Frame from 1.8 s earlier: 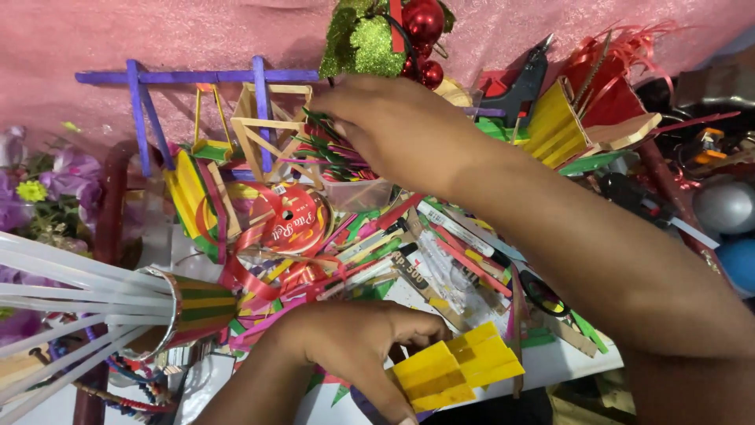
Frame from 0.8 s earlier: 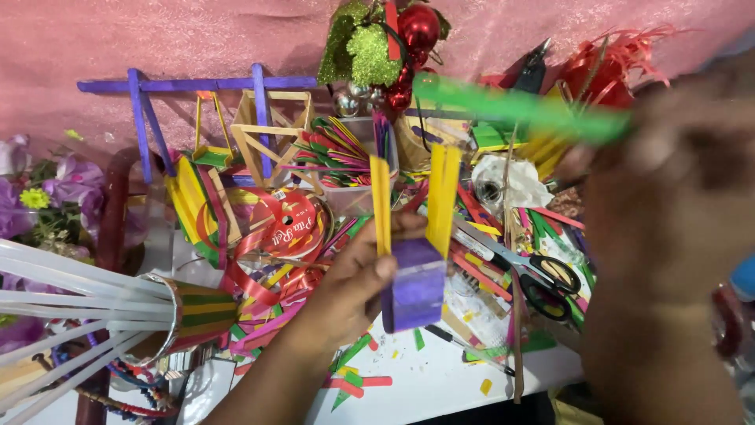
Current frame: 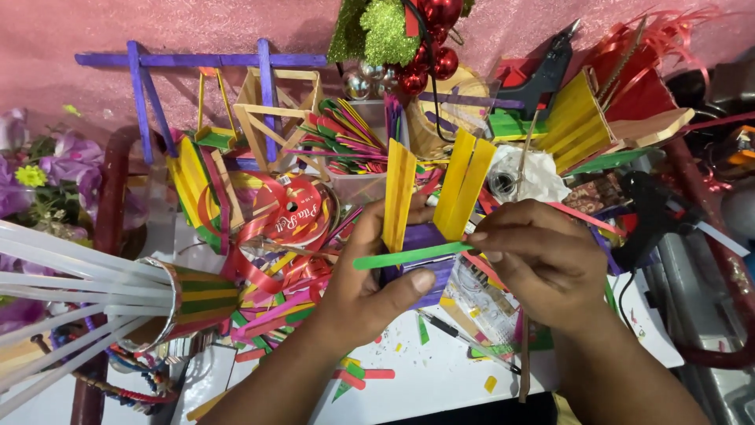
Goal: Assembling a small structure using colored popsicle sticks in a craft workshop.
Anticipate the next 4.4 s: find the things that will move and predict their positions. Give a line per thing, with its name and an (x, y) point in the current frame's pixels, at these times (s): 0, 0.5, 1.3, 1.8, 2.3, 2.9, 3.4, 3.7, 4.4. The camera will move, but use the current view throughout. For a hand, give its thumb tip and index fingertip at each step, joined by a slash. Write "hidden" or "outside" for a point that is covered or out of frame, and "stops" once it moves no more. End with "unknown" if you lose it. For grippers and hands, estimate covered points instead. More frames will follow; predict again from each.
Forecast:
green popsicle stick: (419, 254) (414, 255) (421, 262) (427, 260) (445, 258) (456, 263) stops
left hand: (426, 274)/(416, 203) (407, 256)/(416, 203) (412, 255)/(424, 208) (416, 255)/(425, 204) (420, 269)/(426, 202) (419, 267)/(427, 205) (417, 271)/(428, 204) (426, 269)/(431, 207) (437, 267)/(426, 207)
right hand: (495, 246)/(477, 238) (471, 265)/(464, 254) (475, 275)/(473, 253) (466, 258)/(482, 243) (476, 257)/(476, 255) (471, 262)/(471, 255) (473, 264)/(478, 261) (473, 264)/(477, 259) (465, 262)/(477, 257)

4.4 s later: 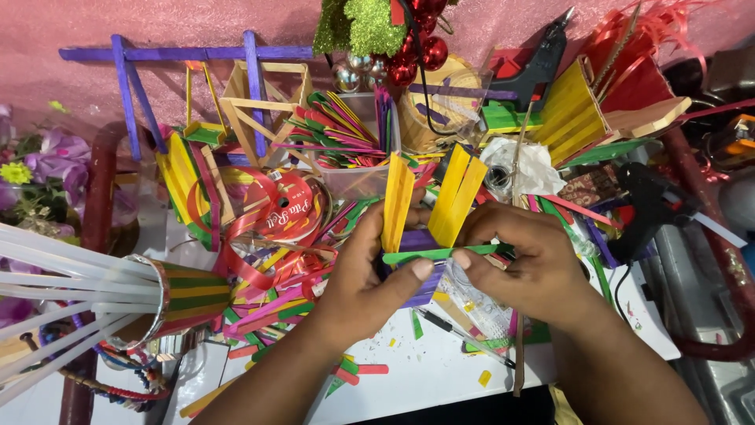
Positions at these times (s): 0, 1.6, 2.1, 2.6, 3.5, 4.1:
purple and yellow popsicle stick structure: (420, 238) (388, 265) (393, 272) (396, 298) (392, 296) (396, 292)
green popsicle stick: (448, 253) (395, 270) (401, 274) (412, 323) (405, 321) (416, 315)
left hand: (426, 262)/(416, 201) (363, 244)/(433, 245) (372, 245)/(442, 257) (379, 280)/(444, 256) (376, 273)/(435, 266) (383, 271)/(436, 255)

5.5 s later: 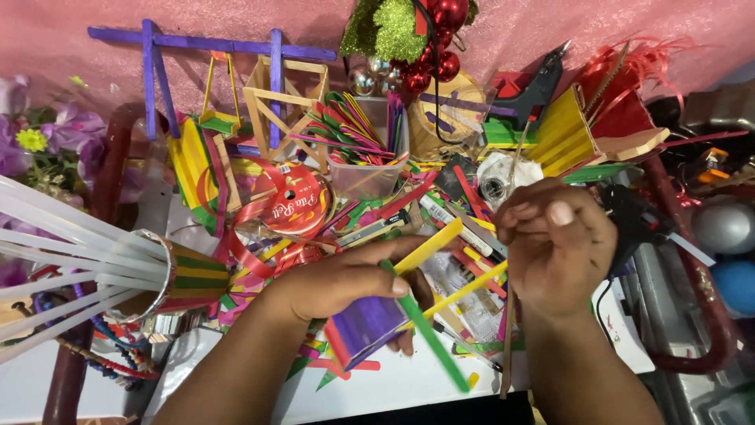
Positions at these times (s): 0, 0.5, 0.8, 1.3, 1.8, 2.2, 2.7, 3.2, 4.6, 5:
purple and yellow popsicle stick structure: (403, 307) (403, 280) (403, 274) (404, 252) (407, 228) (402, 222) (402, 221) (404, 223) (414, 280) (413, 268)
green popsicle stick: (426, 329) (430, 288) (428, 282) (432, 261) (429, 239) (424, 232) (426, 232) (426, 232) (433, 299) (431, 285)
green popsicle stick: hidden hidden hidden (427, 100) (408, 223) (416, 218) (443, 192) (571, 149) hidden hidden
left hand: (406, 289)/(444, 249) (413, 267)/(427, 216) (408, 261)/(419, 209) (408, 245)/(421, 187) (405, 231)/(391, 153) (401, 226)/(386, 152) (403, 228)/(389, 158) (401, 227)/(389, 156) (415, 280)/(441, 221) (413, 268)/(428, 208)
right hand: (551, 207)/(527, 219) (375, 177)/(359, 158) (345, 149)/(359, 140) (499, 130)/(525, 122) (472, 226)/(464, 215) (474, 220)/(460, 214) (492, 211)/(485, 190) (537, 186)/(527, 186) (329, 140)/(311, 132) (348, 133)/(321, 123)

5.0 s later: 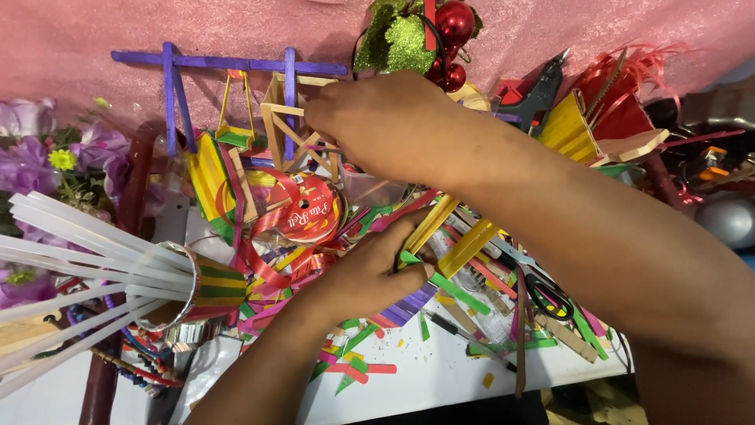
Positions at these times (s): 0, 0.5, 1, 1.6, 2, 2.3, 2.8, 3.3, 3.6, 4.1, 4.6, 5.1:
purple and yellow popsicle stick structure: (427, 269) (422, 248) (416, 227) (416, 223) (416, 223) (418, 225) (422, 227) (421, 229) (422, 227) (418, 226) stops
green popsicle stick: (446, 284) (446, 255) (436, 235) (437, 234) (438, 234) (439, 235) (440, 239) (443, 240) (443, 237) (440, 237) stops
green popsicle stick: hidden (415, 120) (429, 218) (431, 222) (441, 225) (441, 226) (442, 230) (444, 231) (444, 228) (441, 228) stops
left hand: (428, 268)/(439, 211) (422, 244)/(426, 186) (416, 230)/(392, 163) (417, 230)/(397, 163) (417, 229)/(396, 165) (417, 227)/(397, 166) (419, 224)/(406, 168) (400, 218)/(406, 166) (423, 226)/(408, 168) (421, 221)/(410, 164) (414, 218)/(403, 165) (413, 218)/(401, 168)
right hand: (360, 141)/(335, 132) (493, 109)/(497, 96) (487, 218)/(472, 209) (474, 229)/(456, 215) (469, 233)/(454, 218) (472, 233)/(453, 226) (472, 233)/(456, 230) (463, 239)/(452, 231) (466, 237)/(455, 229) (463, 242)/(448, 228) (463, 252)/(455, 216) (455, 255)/(448, 220)

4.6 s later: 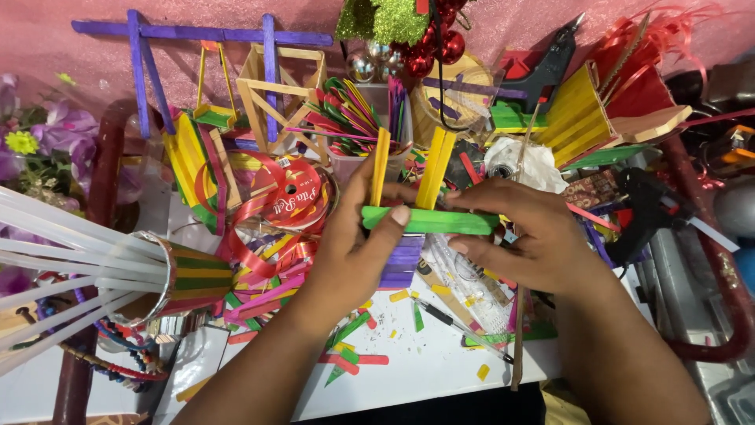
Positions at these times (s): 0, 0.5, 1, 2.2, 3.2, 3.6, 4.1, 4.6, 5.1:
purple and yellow popsicle stick structure: (402, 215) (403, 215) (408, 215) (413, 246) (423, 296) (416, 273) (416, 272) (417, 268) (420, 246)
green popsicle stick: (427, 226) (427, 225) (429, 226) (447, 252) (451, 318) (448, 284) (448, 283) (449, 279) (448, 253)
green popsicle stick: (429, 216) (428, 216) (431, 217) (452, 242) (459, 311) (454, 277) (454, 274) (454, 271) (452, 243)
left hand: (402, 208)/(392, 148) (401, 207)/(390, 152) (410, 212)/(396, 151) (420, 220)/(432, 169) (436, 275)/(461, 243) (430, 253)/(441, 223) (424, 260)/(434, 219) (424, 258)/(430, 213) (420, 237)/(422, 182)
right hand: (456, 245)/(447, 206) (447, 247)/(440, 210) (455, 234)/(446, 206) (510, 209)/(488, 225) (522, 236)/(478, 176) (388, 130)/(367, 115) (352, 100)/(345, 111) (362, 73)/(338, 73) (498, 132)/(522, 128)

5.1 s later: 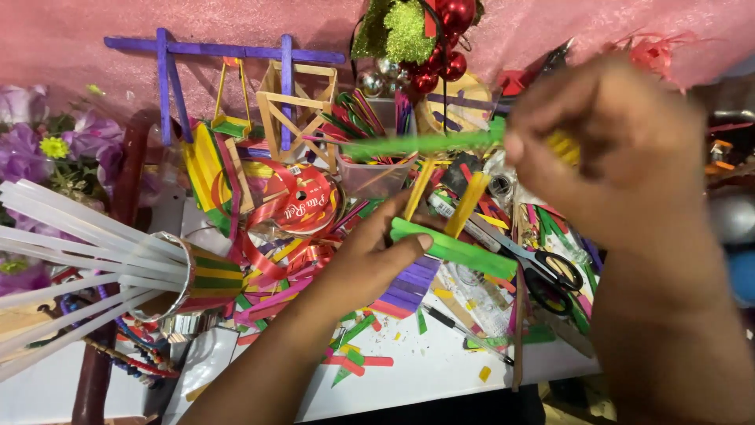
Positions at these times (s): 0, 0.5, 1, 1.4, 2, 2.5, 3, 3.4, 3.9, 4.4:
purple and yellow popsicle stick structure: (425, 248) (415, 223) (422, 226) (421, 226) (422, 223) (422, 232) (424, 237) stops
green popsicle stick: (452, 254) (435, 232) (442, 238) (442, 237) (441, 237) (447, 247) (447, 233) (452, 232) (451, 239) (445, 241)
green popsicle stick: (455, 244) (436, 223) (442, 228) (442, 228) (442, 228) (448, 237) (448, 224) (452, 223) (451, 229) (444, 234)
green popsicle stick: (425, 144) (427, 210) (442, 216) (440, 218) (440, 221) (447, 228) (445, 215) (451, 215) (449, 220) (442, 226)
left hand: (425, 239)/(426, 188) (418, 223)/(410, 169) (425, 230)/(408, 170) (425, 231)/(408, 170) (425, 220)/(410, 171) (423, 221)/(420, 174) (423, 215)/(414, 189) (428, 225)/(422, 190) (431, 221)/(418, 186) (432, 221)/(416, 185)
right hand: (500, 138)/(521, 134) (493, 216)/(463, 210) (475, 224)/(454, 214) (468, 226)/(450, 217) (463, 228)/(469, 210) (520, 207)/(485, 205) (468, 217)/(457, 200) (472, 214)/(460, 195) (468, 222)/(464, 209) (460, 229)/(460, 218)

